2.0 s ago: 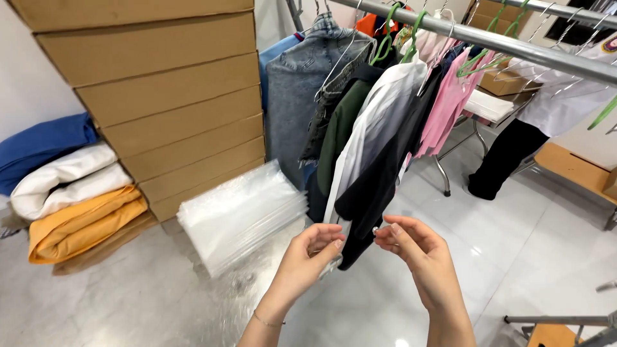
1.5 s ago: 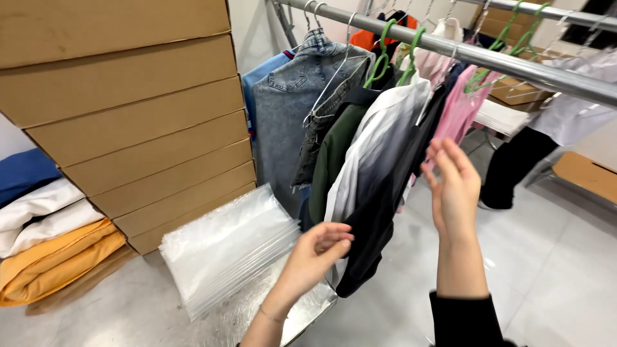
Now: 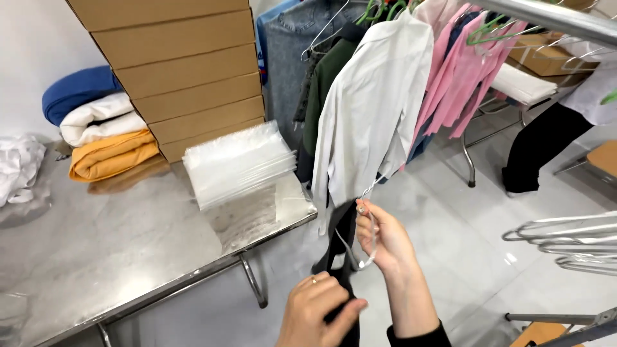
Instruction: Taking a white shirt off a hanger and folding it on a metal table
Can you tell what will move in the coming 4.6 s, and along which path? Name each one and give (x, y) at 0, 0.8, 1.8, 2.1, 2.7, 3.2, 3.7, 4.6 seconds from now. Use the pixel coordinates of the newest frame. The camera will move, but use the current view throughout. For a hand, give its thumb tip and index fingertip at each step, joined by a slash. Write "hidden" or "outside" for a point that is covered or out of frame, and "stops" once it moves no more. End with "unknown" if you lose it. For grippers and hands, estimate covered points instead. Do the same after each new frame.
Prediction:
black Supreme T-shirt: (337, 284) (357, 280) (350, 275) (330, 270) (357, 266) (371, 294) (340, 321) (287, 340)
silver wire hanger: (360, 234) (572, 167) (574, 176) outside outside outside hidden hidden
left hand: (366, 300)/(339, 311) (374, 245)/(378, 246) (361, 258)/(363, 254) (342, 251)/(345, 246) (368, 239)/(375, 240) (379, 263)/(384, 264) (339, 297)/(345, 294) outside
right hand: (364, 203)/(364, 205) (552, 153)/(584, 135) (538, 169)/(567, 157) (601, 157)/outside outside outside (361, 320)/(377, 294) (286, 294)/(277, 302)

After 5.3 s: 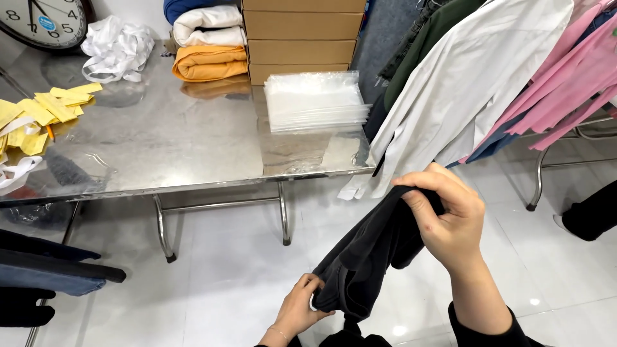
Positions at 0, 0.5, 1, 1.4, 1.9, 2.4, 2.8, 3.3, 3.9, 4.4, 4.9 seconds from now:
black Supreme T-shirt: (371, 255) (345, 249) (255, 257) (213, 231) (173, 185) (155, 129) (165, 115) (194, 128) (187, 139) (185, 138) (178, 128)
left hand: (334, 314)/(324, 290) (235, 275)/(233, 264) (43, 308)/(37, 305) (22, 276)/(20, 274) (3, 204)/(0, 210) (27, 111)/(20, 114) (76, 65)/(70, 80) (129, 106)/(122, 119) (75, 138)/(75, 128) (78, 146)/(82, 131) (53, 108)/(49, 111)
right hand: (406, 184)/(399, 184) (427, 173)/(420, 171) (385, 179)/(369, 168) (333, 142)/(330, 141) (295, 120)/(293, 123) (283, 87)/(282, 87) (261, 72)/(268, 77) (257, 101)/(266, 109) (221, 128)/(228, 116) stops

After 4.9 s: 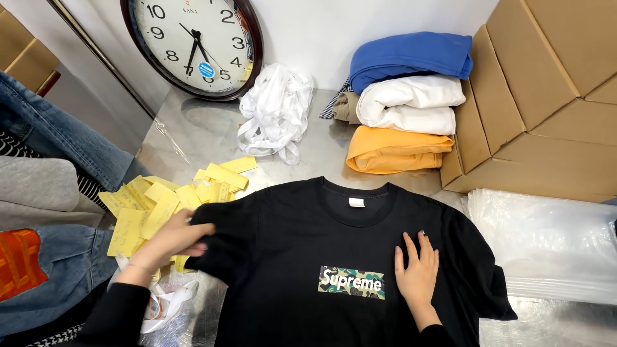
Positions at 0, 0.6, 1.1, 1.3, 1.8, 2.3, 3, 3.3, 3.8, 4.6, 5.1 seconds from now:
black Supreme T-shirt: (352, 265) (360, 271) (362, 268) (357, 268) (358, 271) (360, 271) (363, 272) (349, 265) (347, 278) (348, 275) (351, 299)
left hand: (212, 228)/(200, 216) (268, 238)/(276, 230) (288, 219)/(287, 196) (288, 219)/(285, 196) (329, 240)/(326, 213) (329, 242)/(326, 215) (361, 239)/(358, 224) (389, 219)/(384, 243) (276, 221)/(270, 204) (260, 202)/(259, 196) (237, 263)/(245, 258)
right hand: (398, 251)/(406, 235) (393, 248)/(398, 233) (302, 302)/(290, 281) (380, 285)/(374, 264) (480, 303)/(494, 296) (574, 329)/(539, 326) (518, 270)/(520, 278) (398, 310)/(403, 277) (444, 239)/(458, 221) (448, 223)/(453, 209) (475, 294)/(465, 282)

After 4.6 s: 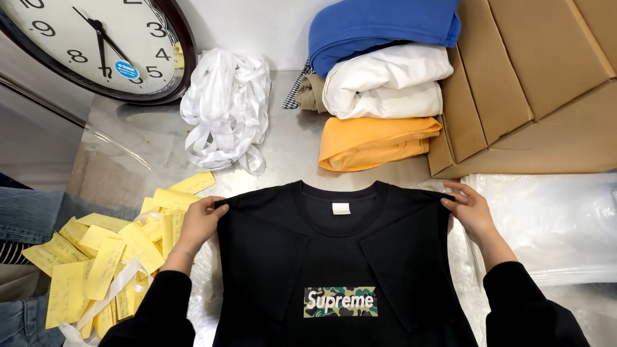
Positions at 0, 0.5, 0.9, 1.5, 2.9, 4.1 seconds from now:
black Supreme T-shirt: (337, 275) (341, 308) (344, 312) (346, 334) (338, 336) (336, 345)
left hand: (230, 208)/(228, 201) (211, 289)/(219, 280) (250, 269)/(253, 261) (253, 304)/(251, 299) (246, 305)/(244, 284) (226, 314)/(236, 307)
right hand: (440, 201)/(444, 184) (473, 281)/(462, 269) (437, 260)/(427, 252) (435, 299)/(448, 302) (439, 293)/(435, 272) (459, 305)/(444, 289)

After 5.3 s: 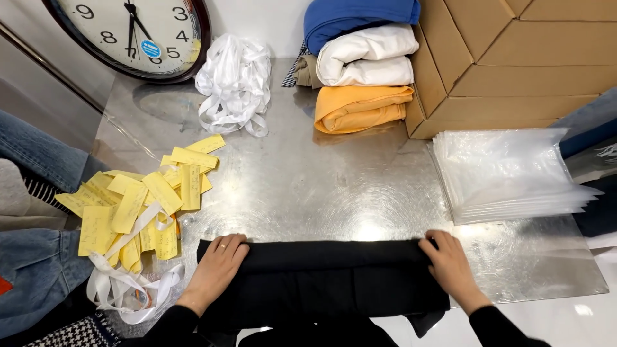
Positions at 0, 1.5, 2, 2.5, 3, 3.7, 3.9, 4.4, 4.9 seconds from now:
black Supreme T-shirt: (326, 280) (326, 282) (330, 289) (327, 280) (333, 284) (334, 258) (330, 259) (349, 256) (387, 248)
left hand: (233, 255)/(246, 248) (251, 303)/(255, 274) (246, 296)/(250, 268) (247, 296)/(251, 274) (256, 289)/(262, 259) (249, 265)/(246, 249) (257, 275)/(246, 251) (344, 243)/(319, 248) (392, 271)/(403, 246)
right hand: (437, 263)/(422, 244) (428, 288)/(427, 265) (423, 277)/(419, 258) (425, 272)/(424, 251) (416, 268)/(411, 244) (398, 263)/(399, 249) (341, 247)/(332, 237) (349, 247)/(323, 247) (358, 276)/(358, 273)

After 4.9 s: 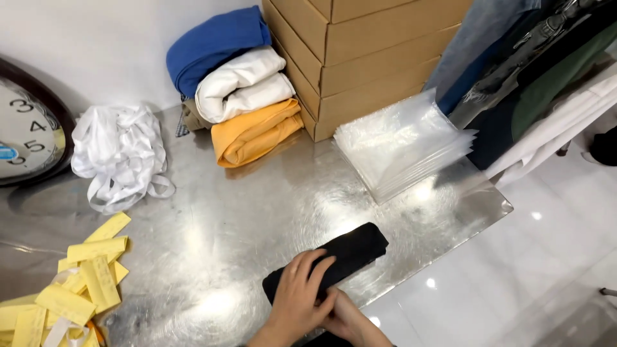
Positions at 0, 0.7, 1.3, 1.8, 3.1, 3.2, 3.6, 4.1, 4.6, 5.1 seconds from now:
black Supreme T-shirt: (328, 262) (306, 263) (247, 102) (248, 100) (250, 111) stops
left hand: (331, 287)/(333, 259) (291, 293)/(271, 263) (232, 137)/(223, 102) (238, 138)/(220, 98) outside/(224, 296) outside/(271, 331) outside outside outside/(378, 338) (610, 322)/(569, 279)
right hand: (319, 298)/(317, 295) (337, 232)/(348, 242) (262, 96)/(268, 78) (265, 106)/(270, 77) (414, 267)/(379, 238) (468, 307)/(412, 271) outside/(527, 335) outside outside/(524, 319) outside

